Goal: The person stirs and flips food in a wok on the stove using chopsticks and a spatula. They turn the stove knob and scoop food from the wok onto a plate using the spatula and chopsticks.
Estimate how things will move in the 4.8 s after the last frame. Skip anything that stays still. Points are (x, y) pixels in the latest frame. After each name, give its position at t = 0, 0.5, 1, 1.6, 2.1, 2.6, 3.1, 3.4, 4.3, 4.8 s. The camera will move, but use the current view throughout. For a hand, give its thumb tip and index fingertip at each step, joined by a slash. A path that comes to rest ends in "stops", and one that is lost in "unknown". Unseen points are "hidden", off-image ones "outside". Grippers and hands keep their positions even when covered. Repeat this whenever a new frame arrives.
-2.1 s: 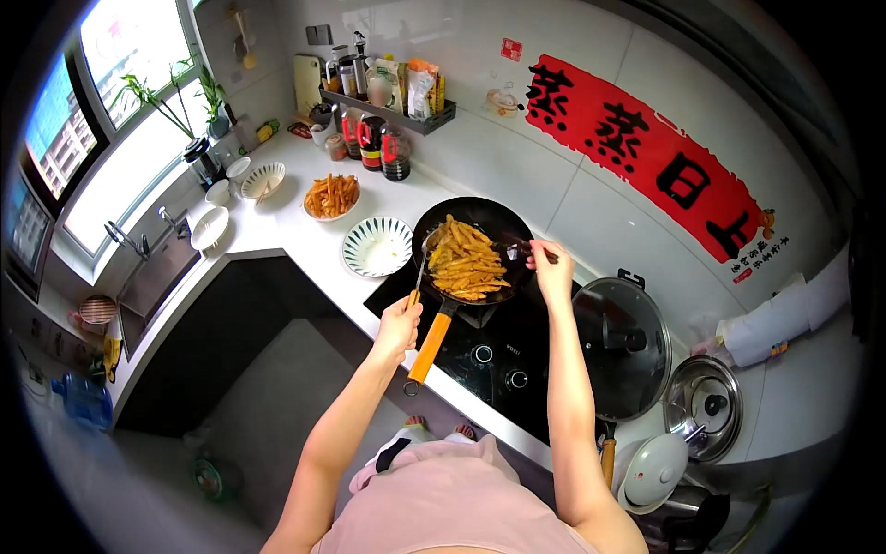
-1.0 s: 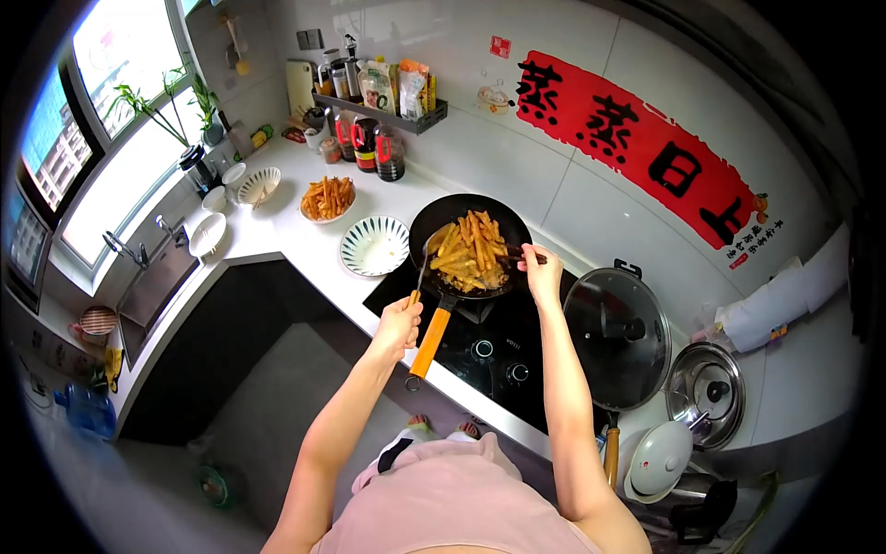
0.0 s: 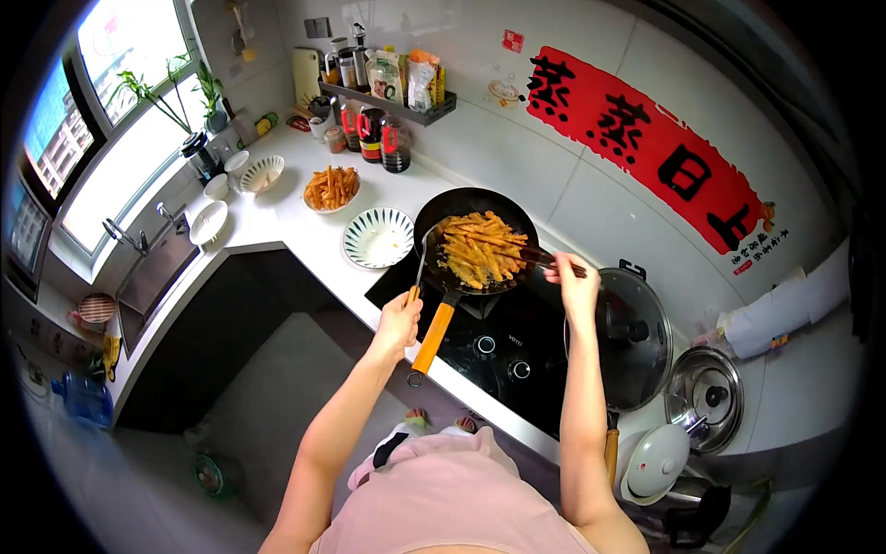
metal spatula with wooden handle: (421, 269) (433, 244) (439, 256) (423, 266) (423, 250) (440, 269) (427, 272) (417, 258) (430, 268) (426, 255)
pair of dark wooden chopsticks: (540, 260) (529, 283) (530, 251) (517, 253) (515, 239) (518, 235) (522, 255) (523, 235) (516, 244) (513, 239)
left hand: (421, 299)/(419, 303) (430, 267)/(428, 262) (429, 287)/(432, 285) (420, 291)/(421, 293) (421, 286)/(422, 280) (432, 297)/(435, 294) (422, 304)/(425, 302) (414, 295)/(414, 288) (424, 298)/(427, 293) (424, 283)/(425, 286)
right hand: (557, 255)/(552, 257) (544, 275)/(538, 280) (554, 239)/(547, 246) (538, 242)/(528, 246) (536, 231)/(527, 235) (536, 224)/(530, 231) (544, 243)/(535, 249) (550, 227)/(539, 233) (537, 231)/(527, 238) (534, 222)/(529, 230)

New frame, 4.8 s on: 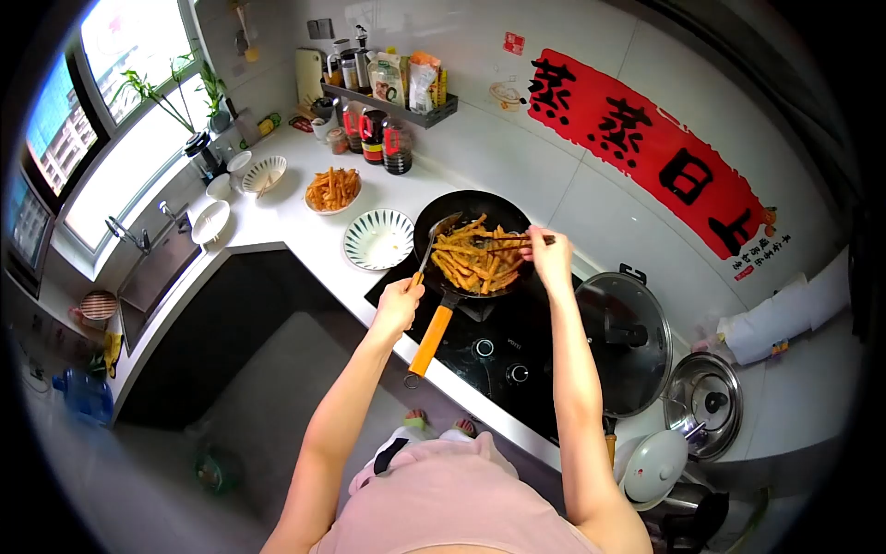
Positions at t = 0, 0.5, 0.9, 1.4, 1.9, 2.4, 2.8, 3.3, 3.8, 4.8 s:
metal spatula with wooden handle: (425, 258) (437, 262) (413, 266) (420, 276) (433, 288) (422, 269) (442, 285) (465, 272) (435, 249) (460, 269)
pair of dark wooden chopsticks: (512, 242) (522, 253) (510, 241) (508, 258) (516, 224) (551, 267) (496, 302) (466, 302) (431, 292) (456, 307)
batch of golden potato strips: (476, 256) (473, 252) (467, 250) (481, 234) (482, 250) (478, 257) stops
left hand: (422, 286)/(423, 289) (432, 285)/(436, 287) (401, 303)/(404, 301) (417, 314)/(414, 321) (428, 323)/(426, 329) (416, 309)/(419, 314) (443, 326)/(440, 331) (463, 310)/(457, 307) (428, 298)/(426, 291) (453, 309)/(451, 307)
right hand: (533, 226)/(528, 234) (545, 240)/(536, 245) (528, 237)/(520, 237) (508, 253)/(505, 254) (514, 218)/(515, 215) (571, 258)/(562, 262) (496, 314)/(501, 311) (458, 350)/(459, 333) (473, 356)/(488, 343) (442, 348)/(445, 322)

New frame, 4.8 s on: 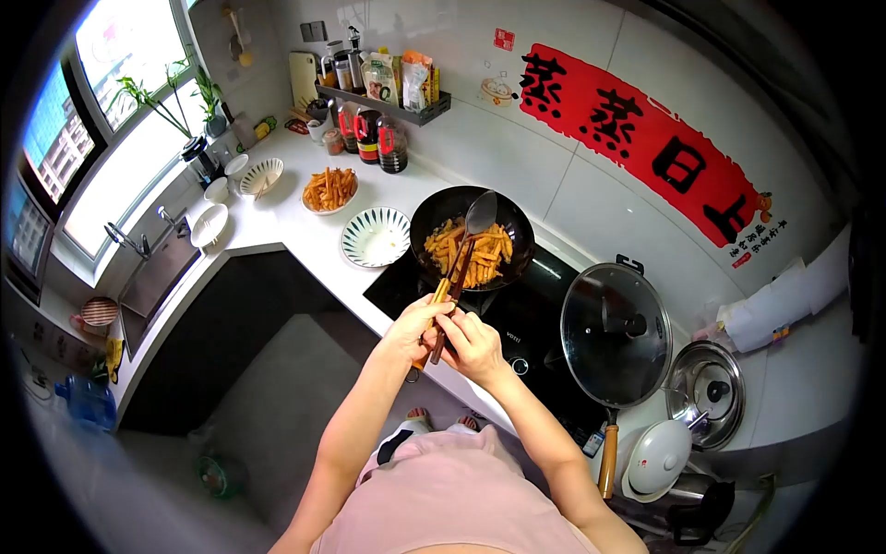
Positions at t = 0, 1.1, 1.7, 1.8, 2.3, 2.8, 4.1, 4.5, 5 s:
metal spatula with wooden handle: (455, 262) (429, 263) (418, 260) (418, 262) (425, 252) (421, 250) (417, 268) (414, 249) (429, 245)
pair of dark wooden chopsticks: (453, 299) (521, 241) (487, 234) (495, 232) (526, 246) (504, 240) (514, 225) (508, 221) (530, 242)
left hand: (449, 301)/(448, 299) (414, 286)/(418, 290) (405, 286)/(404, 289) (408, 289)/(405, 291) (414, 268)/(411, 272) (413, 261)/(413, 263) (408, 295)/(403, 300) (415, 276)/(418, 273) (419, 268)/(421, 267)
right hand: (440, 340)/(441, 314) (536, 230)/(529, 233) (496, 229)/(491, 230) (511, 225)/(505, 227) (537, 233)/(533, 237) (517, 229)/(511, 232) (530, 215)/(522, 219) (510, 213)/(509, 214) (540, 227)/(536, 230)

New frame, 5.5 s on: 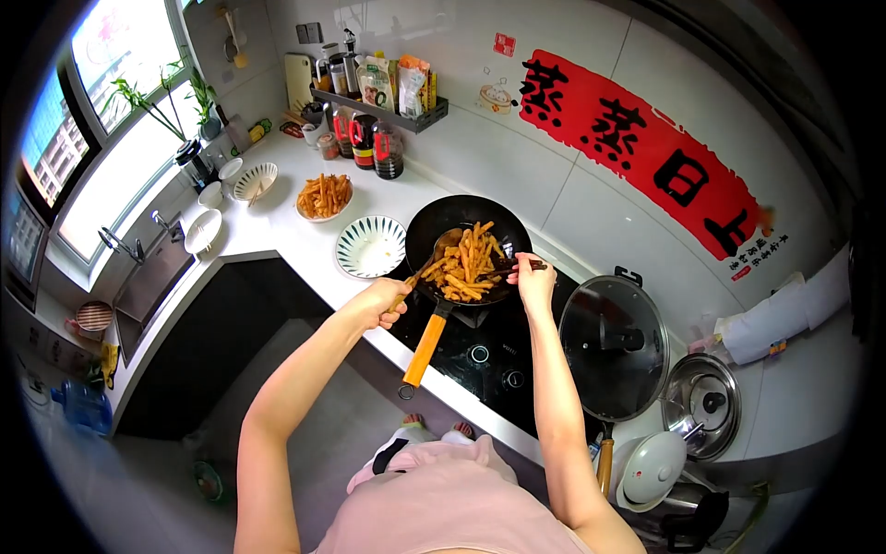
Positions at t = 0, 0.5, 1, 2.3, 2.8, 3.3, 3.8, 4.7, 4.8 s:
metal spatula with wooden handle: (422, 267) (439, 270) (446, 265) (439, 260) (435, 248) (437, 238) (433, 238) (430, 241) (431, 254)
pair of dark wooden chopsticks: (505, 270) (498, 263) (495, 264) (497, 254) (502, 239) (507, 231) (502, 232) (505, 236) (500, 247)
small portion of golden potato strips: hidden hidden (475, 236) (468, 226) (465, 214) (471, 201) (466, 201) (469, 200) (466, 216)
left hand: (409, 288)/(406, 294) (434, 298)/(429, 288) (442, 298)/(438, 288) (433, 297)/(429, 278) (430, 285)/(428, 265) (431, 285)/(426, 261) (427, 290)/(423, 266) (423, 293)/(420, 266) (423, 300)/(418, 274)
right hand: (523, 254)/(515, 256) (510, 248)/(502, 256) (515, 252)/(504, 257) (528, 241)/(514, 243) (533, 229)/(517, 232) (538, 223)/(520, 228) (533, 228)/(515, 233) (537, 228)/(519, 230) (533, 236)/(515, 239)

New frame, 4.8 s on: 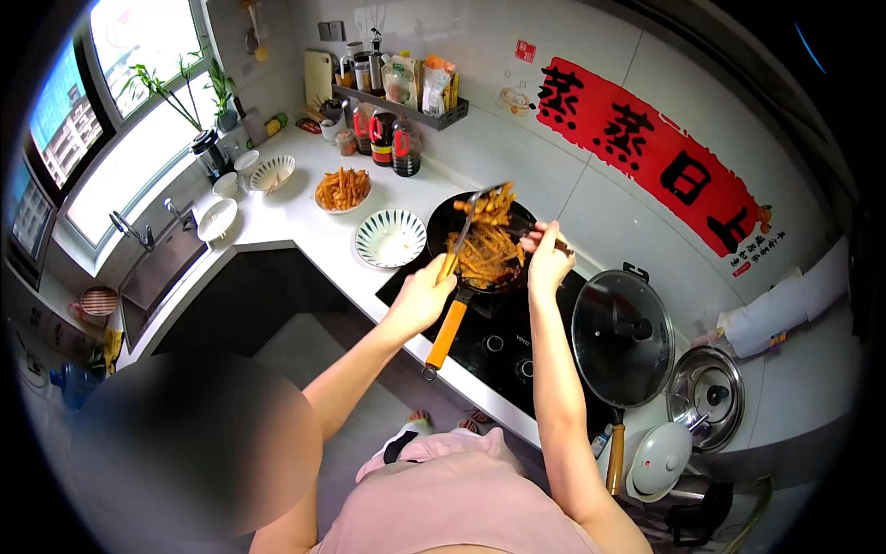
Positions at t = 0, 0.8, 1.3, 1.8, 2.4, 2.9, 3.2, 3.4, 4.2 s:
metal spatula with wooden handle: (461, 237) (457, 227) (451, 233) (418, 225) (358, 244) (421, 214) (457, 217) (451, 225) (441, 237)
pair of dark wooden chopsticks: (523, 234) (522, 226) (516, 230) (486, 215) (403, 227) (528, 235) (513, 246) (518, 241) (513, 271)
small portion of golden potato strips: (490, 206) (488, 196) (482, 202) (454, 194) (381, 231) (393, 238) stops
left hand: (453, 279)/(447, 256) (448, 269)/(443, 245) (443, 273)/(438, 255) (410, 266)/(407, 251) (354, 274)/(353, 265) (406, 253)/(403, 238) (443, 243)/(435, 228) (438, 250)/(431, 236) (420, 247)/(416, 256)
right hand: (554, 224)/(537, 227) (555, 217)/(536, 220) (547, 218)/(529, 222) (514, 200)/(498, 207) (418, 209)/(414, 223) (542, 221)/(539, 226) (524, 227)/(521, 230) (535, 230)/(530, 235) (531, 260)/(521, 266)

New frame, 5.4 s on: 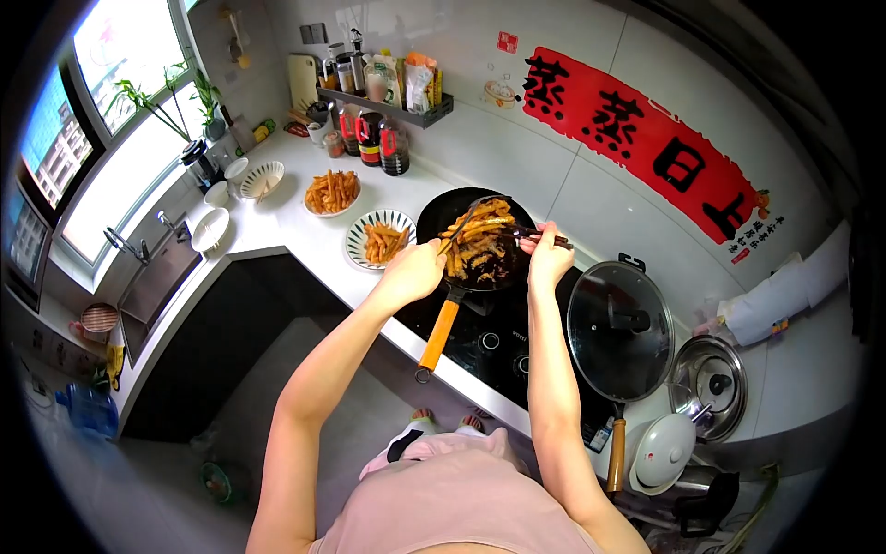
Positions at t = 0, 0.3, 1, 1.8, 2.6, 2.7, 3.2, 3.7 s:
metal spatula with wooden handle: (455, 233) (457, 225) (456, 226) (454, 247) (416, 250) (416, 253) (432, 234) (439, 247)
pair of dark wooden chopsticks: (523, 233) (528, 228) (528, 227) (521, 238) (524, 214) (516, 216) (543, 256) (502, 249)
left hand: (442, 257)/(436, 247) (443, 249)/(437, 243) (442, 249)/(437, 243) (444, 266)/(437, 261) (400, 287)/(392, 279) (404, 288)/(395, 281) (421, 256)/(416, 259) (427, 265)/(423, 269)
right hand: (552, 222)/(538, 226) (558, 215)/(544, 220) (560, 215)/(544, 219) (548, 223)/(534, 230) (520, 204)/(522, 202) (513, 209)/(514, 207) (555, 241)/(548, 245) (513, 238)/(509, 242)

